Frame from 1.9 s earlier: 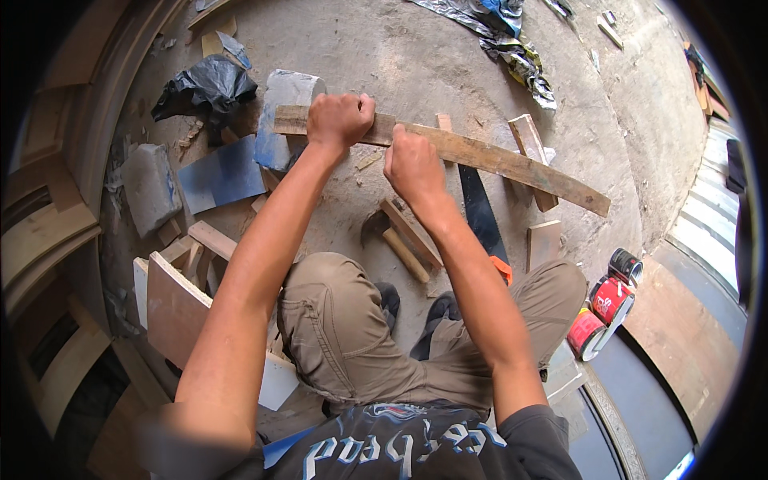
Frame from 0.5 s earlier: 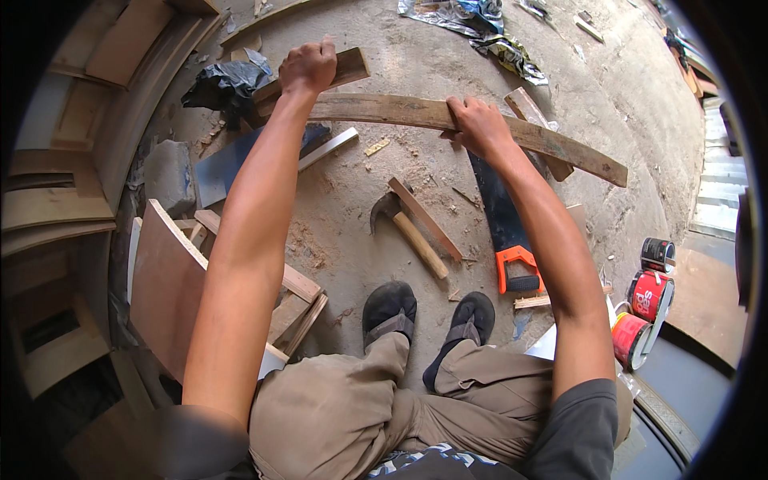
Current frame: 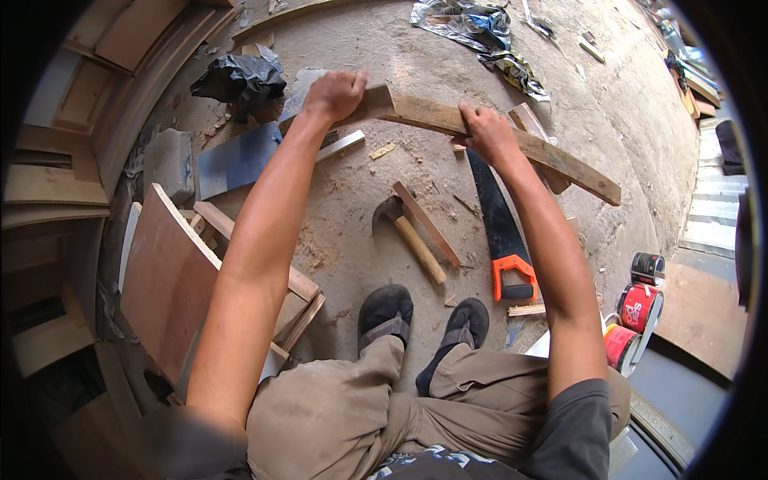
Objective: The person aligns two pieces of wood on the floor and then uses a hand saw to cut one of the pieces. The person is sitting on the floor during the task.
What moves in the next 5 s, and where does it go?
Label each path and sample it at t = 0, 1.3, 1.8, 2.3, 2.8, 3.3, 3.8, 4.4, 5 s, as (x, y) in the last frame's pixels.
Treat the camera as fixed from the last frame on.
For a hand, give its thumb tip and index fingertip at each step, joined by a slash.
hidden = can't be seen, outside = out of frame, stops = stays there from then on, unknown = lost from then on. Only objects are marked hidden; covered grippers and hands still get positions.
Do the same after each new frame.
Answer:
long wooden plank: (454, 121) (492, 140) (487, 142) (493, 136) (480, 116) (420, 75) (419, 114) (421, 116) (417, 120)
short wooden piece: (340, 108) (332, 171) stops
hand saw with orange handle: (500, 226) (500, 226) (500, 226) (500, 226) (500, 226) (500, 226) (500, 226) (497, 227) (520, 247)
left hand: (366, 76)/(353, 94) (424, 152)/(402, 127) (455, 137)/(431, 152) (459, 146)/(453, 155) (478, 138)/(480, 136) (415, 73)/(432, 82) (406, 112)/(415, 128) (475, 147)/(466, 108) (472, 141)/(446, 115)
right hand: (461, 139)/(462, 104) (519, 138)/(520, 148) (555, 128)/(549, 135) (547, 106)/(537, 108) (530, 117)/(508, 125) (504, 179)/(519, 140) (535, 156)/(542, 125) (488, 286)/(505, 274) (544, 320)/(551, 321)

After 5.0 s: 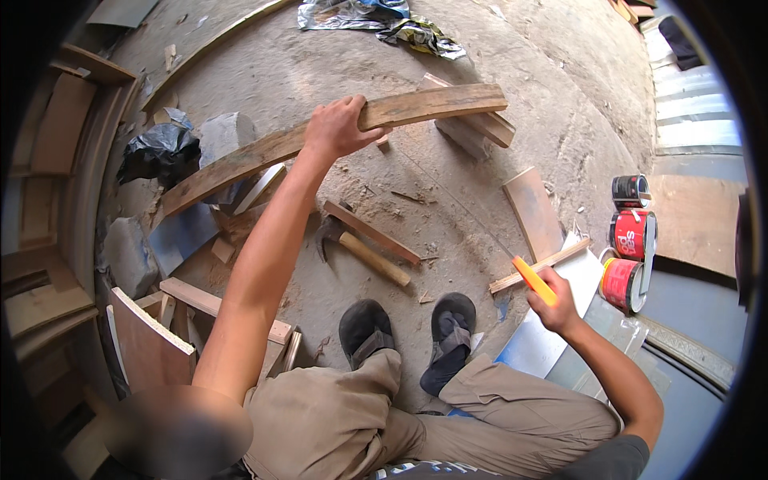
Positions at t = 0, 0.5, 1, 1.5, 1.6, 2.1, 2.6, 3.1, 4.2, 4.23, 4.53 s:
hand saw with orange handle: (480, 224) (591, 173) (463, 147) (440, 150) (442, 153) (444, 153) (443, 157) (443, 160) (444, 145) (445, 146) (439, 173)
left hand: (393, 130)/(359, 112) (382, 97)/(371, 117) (371, 103)/(364, 122) (374, 103)/(366, 124) (380, 103)/(367, 125) (404, 113)/(375, 121) (407, 113)/(374, 124) (406, 112)/(375, 121) (397, 107)/(374, 123) (395, 106)/(374, 123) (391, 101)/(374, 121)
right hand: (527, 294)/(536, 291) (627, 294)/(631, 297) (465, 237)/(470, 247) (456, 236)/(466, 248) (456, 238)/(467, 250) (458, 237)/(467, 247) (456, 241)/(465, 252) (457, 244)/(467, 253) (462, 237)/(472, 250) (461, 237)/(470, 249) (455, 262)/(467, 271)

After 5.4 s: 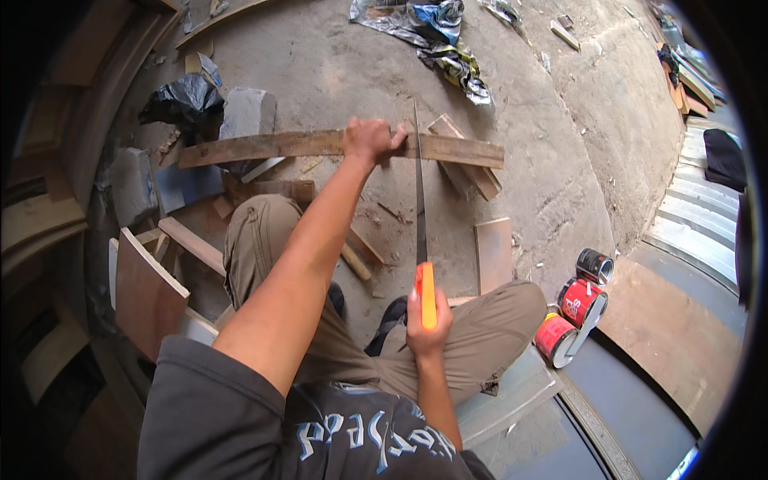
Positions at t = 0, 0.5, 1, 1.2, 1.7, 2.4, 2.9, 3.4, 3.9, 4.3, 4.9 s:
hand saw with orange handle: (421, 230) (420, 230) (419, 223) (424, 202) (422, 227) (424, 176) (421, 190) (426, 225) (434, 197) (422, 184) (423, 191)
left hand: (404, 128)/(381, 137) (413, 143)/(382, 138) (413, 141)/(382, 136) (413, 142)/(381, 138) (413, 142)/(381, 138) (415, 143)/(383, 139) (398, 127)/(382, 137) (400, 127)/(383, 137) (411, 140)/(381, 140) (411, 143)/(381, 138) (396, 131)/(383, 139)
right hand: (413, 292)/(418, 301) (415, 284)/(420, 297) (414, 284)/(418, 295) (420, 259)/(426, 274) (417, 289)/(421, 300) (418, 231)/(422, 243) (419, 245)/(420, 254) (421, 299)/(427, 298) (432, 256)/(431, 260) (417, 244)/(419, 251) (422, 247)/(421, 249)

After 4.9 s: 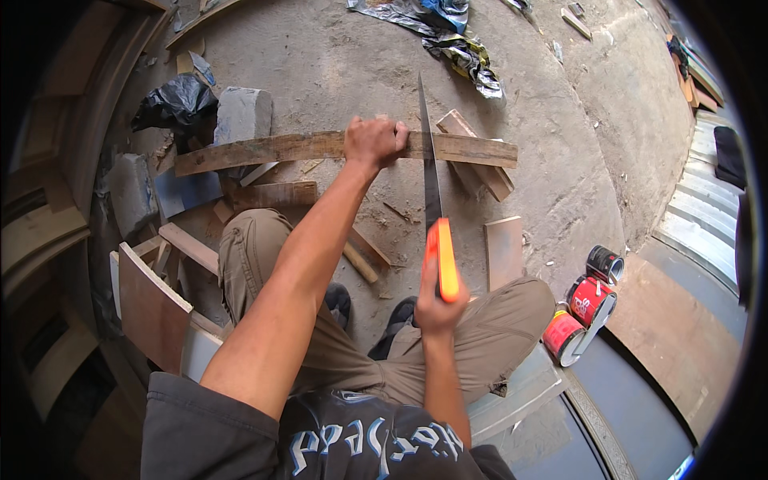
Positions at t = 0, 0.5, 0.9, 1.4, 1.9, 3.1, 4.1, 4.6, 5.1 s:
long wooden plank: (344, 144) (349, 142) (349, 139) (346, 141) (345, 143) (349, 145) (354, 149) (359, 156) (360, 158)
hand saw with orange handle: (432, 197) (434, 172) (433, 177) (428, 193) (429, 247) (428, 187) (439, 237) (448, 242) (444, 247)
right hand: (430, 257)/(429, 258) (433, 244)/(432, 242) (430, 243)/(430, 248) (423, 269)/(422, 276) (425, 304)/(425, 305) (418, 252)/(419, 264) (418, 297)/(419, 306) (432, 315)/(442, 323) (440, 317)/(443, 330)

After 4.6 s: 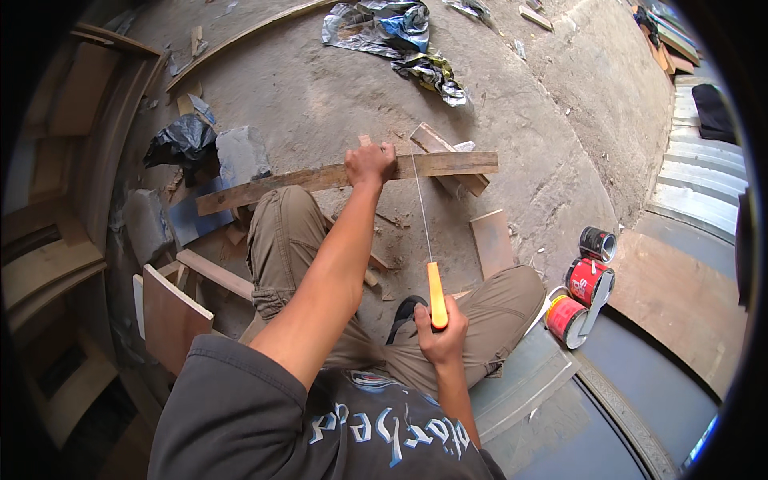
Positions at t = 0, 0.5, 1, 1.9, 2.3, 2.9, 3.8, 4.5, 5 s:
hand saw with orange handle: (426, 235) (423, 240) (426, 221) (430, 234) (423, 222) (423, 204) (430, 248) (425, 250) (427, 229)
right hand: (420, 300)/(431, 307) (426, 300)/(432, 312) (429, 280)/(431, 290) (432, 283)/(433, 294) (426, 264)/(426, 277) (428, 260)/(429, 271) (430, 280)/(429, 283) (424, 290)/(426, 300) (425, 277)/(426, 282)

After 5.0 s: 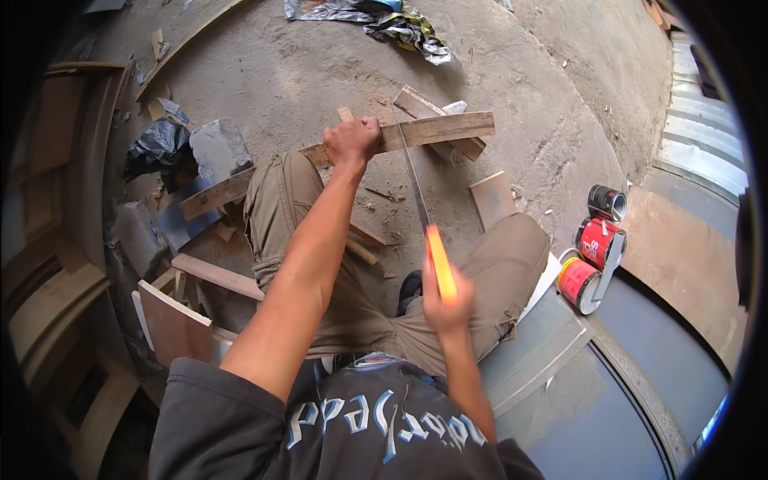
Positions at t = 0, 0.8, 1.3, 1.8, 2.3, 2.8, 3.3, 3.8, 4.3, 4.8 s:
long wooden plank: (334, 150) (335, 151) (334, 147) (341, 166) (343, 167) (347, 168) (342, 170) (341, 168) (343, 163) (330, 167)
hand saw with orange handle: (421, 204) (417, 176) (417, 167) (412, 171) (426, 199) (419, 168) (427, 219) (430, 227) (410, 175) (417, 168)
left hand: (368, 118)/(358, 133) (371, 120)/(361, 135) (368, 115)/(357, 128) (372, 127)/(365, 141) (372, 128)/(366, 144) (373, 131)/(368, 146) (370, 133)/(364, 148) (369, 131)/(362, 146) (368, 126)/(362, 142) (364, 160)/(359, 135)
right hand: (424, 258)/(426, 262) (425, 234)/(428, 249) (420, 210)/(424, 223) (416, 219)/(423, 233) (436, 253)/(440, 269) (431, 232)/(436, 243) (438, 280)/(441, 288) (439, 281)/(443, 287) (417, 227)/(419, 232) (433, 216)/(435, 224)

